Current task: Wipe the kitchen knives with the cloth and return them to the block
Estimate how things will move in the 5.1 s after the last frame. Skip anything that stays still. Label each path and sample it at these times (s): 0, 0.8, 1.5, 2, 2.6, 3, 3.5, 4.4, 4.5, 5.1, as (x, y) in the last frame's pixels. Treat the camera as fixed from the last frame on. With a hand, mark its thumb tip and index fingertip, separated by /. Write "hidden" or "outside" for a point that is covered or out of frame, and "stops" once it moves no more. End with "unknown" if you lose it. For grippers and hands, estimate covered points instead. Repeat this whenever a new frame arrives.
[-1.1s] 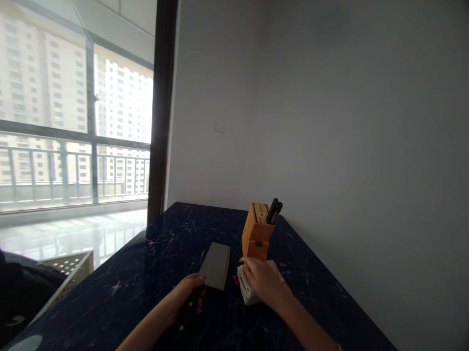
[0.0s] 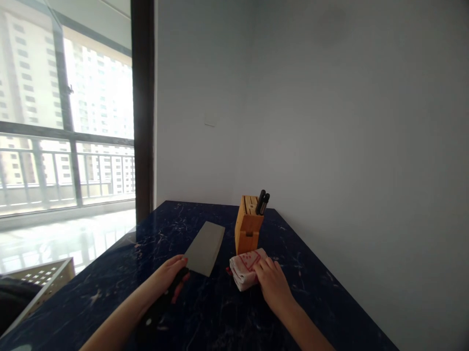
steel cleaver with black handle: (202, 254) (203, 283) (220, 298) (213, 305) (213, 313) (213, 313) (213, 311) (212, 310) (212, 306) (212, 317)
pale cloth with red pattern: (248, 268) (251, 272) (258, 271) (250, 278) (243, 287) (244, 287) (247, 281) (245, 285) (248, 284) (246, 287)
left hand: (193, 258)/(189, 269) (188, 282)/(188, 291) (212, 297)/(210, 298) (208, 316)/(210, 301) (204, 323)/(212, 304) (203, 326)/(212, 300) (204, 321)/(214, 296) (204, 319)/(213, 296) (204, 319)/(212, 299) (204, 325)/(213, 307)
right hand: (263, 274)/(254, 274) (266, 266)/(269, 274) (242, 275)/(239, 273) (233, 295)/(226, 275) (224, 296)/(213, 291) (226, 300)/(214, 295) (227, 300)/(215, 291) (225, 300)/(214, 291) (227, 298)/(216, 289) (224, 298)/(211, 291)

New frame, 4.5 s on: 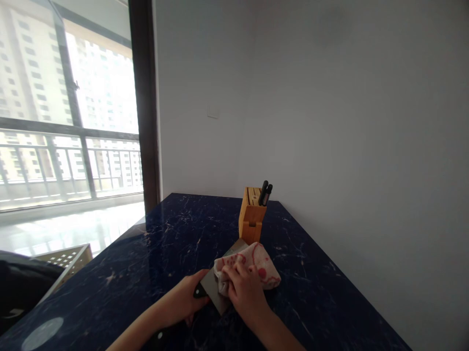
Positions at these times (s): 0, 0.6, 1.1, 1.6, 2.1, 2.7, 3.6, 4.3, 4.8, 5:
pale cloth with red pattern: (249, 267) (247, 271) (261, 269) (247, 274) (246, 276) (257, 278) (259, 274) (243, 276) (261, 268) (254, 270)
left hand: (209, 299)/(217, 281) (209, 303)/(218, 289) (207, 306)/(218, 287) (205, 302)/(207, 291) (204, 303)/(206, 293) (207, 302)/(205, 297) (205, 301)/(205, 294) (201, 300)/(209, 266) (204, 301)/(208, 284) (205, 301)/(209, 285)
right hand: (230, 281)/(221, 273) (227, 281)/(215, 275) (244, 270)/(234, 260) (226, 282)/(215, 278) (224, 292)/(214, 284) (239, 298)/(230, 296) (239, 290)/(231, 279) (215, 299)/(205, 287) (243, 273)/(231, 257) (237, 280)/(223, 263)

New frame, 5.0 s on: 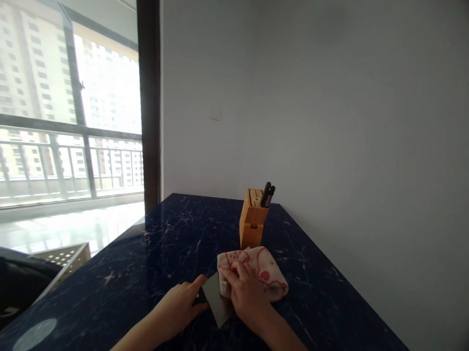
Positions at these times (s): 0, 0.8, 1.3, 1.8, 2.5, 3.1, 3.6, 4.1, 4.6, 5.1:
steel cleaver with black handle: (218, 294) (223, 294) (224, 294) (224, 294) (220, 294) (224, 292) (224, 293) (224, 292) (223, 293) (222, 285)
pale cloth with red pattern: (255, 272) (275, 270) (279, 277) (278, 278) (262, 278) (275, 273) (280, 279) (279, 282) (277, 283) (255, 292)
right hand: (238, 282)/(224, 265) (261, 262)/(253, 250) (262, 271)/(253, 262) (261, 274)/(252, 258) (240, 281)/(229, 269) (258, 259)/(251, 250) (262, 271)/(253, 264) (264, 279)/(256, 273) (260, 285)/(252, 281) (227, 323)/(220, 314)

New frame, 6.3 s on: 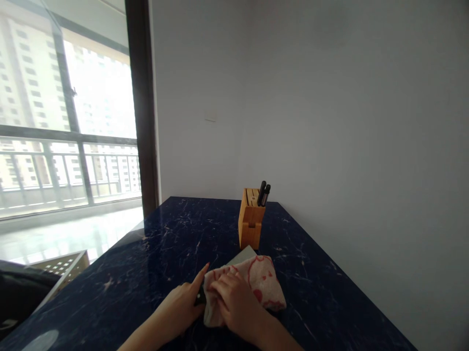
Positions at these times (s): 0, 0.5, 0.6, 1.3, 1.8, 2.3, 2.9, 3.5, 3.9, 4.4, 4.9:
pale cloth with red pattern: (248, 286) (250, 287) (250, 287) (263, 281) (276, 279) (267, 287) (254, 299) (248, 288) (252, 292) stops
right hand: (218, 299)/(209, 293) (218, 299)/(210, 296) (218, 299)/(211, 298) (234, 271)/(225, 269) (256, 257)/(248, 248) unknown

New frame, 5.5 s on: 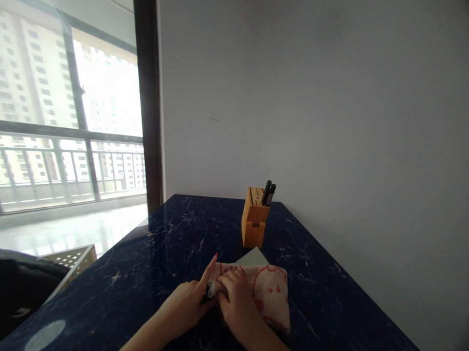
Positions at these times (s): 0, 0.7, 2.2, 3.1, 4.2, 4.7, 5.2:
steel cleaver with black handle: (227, 291) (227, 292) (227, 291) (228, 292) (227, 291) (230, 291) (236, 296)
pale cloth with red pattern: (256, 292) (258, 295) (257, 295) (257, 293) (277, 291) (286, 283) (293, 277)
right hand: (223, 293)/(214, 285) (227, 296)/(218, 295) (224, 295)/(214, 289) (224, 292)/(211, 289) (251, 293)/(241, 299) unknown

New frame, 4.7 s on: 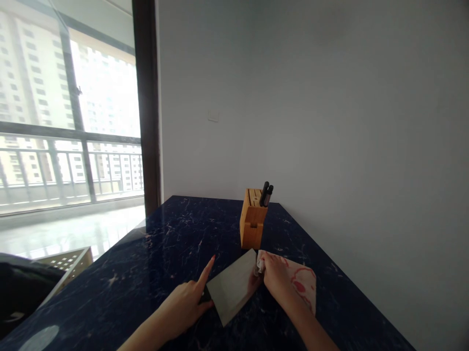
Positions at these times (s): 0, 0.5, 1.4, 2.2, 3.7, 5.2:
steel cleaver with black handle: (228, 292) (234, 296) (232, 297) (232, 299) (214, 241) (217, 237)
pale cloth with red pattern: (283, 283) (290, 277) (266, 295) (267, 297) (293, 287) (286, 288)
left hand: (210, 300)/(212, 257) (213, 305)/(219, 259) (212, 303)/(216, 258) (212, 302)/(218, 259) (204, 264)/(195, 266) (201, 272)/(200, 271)

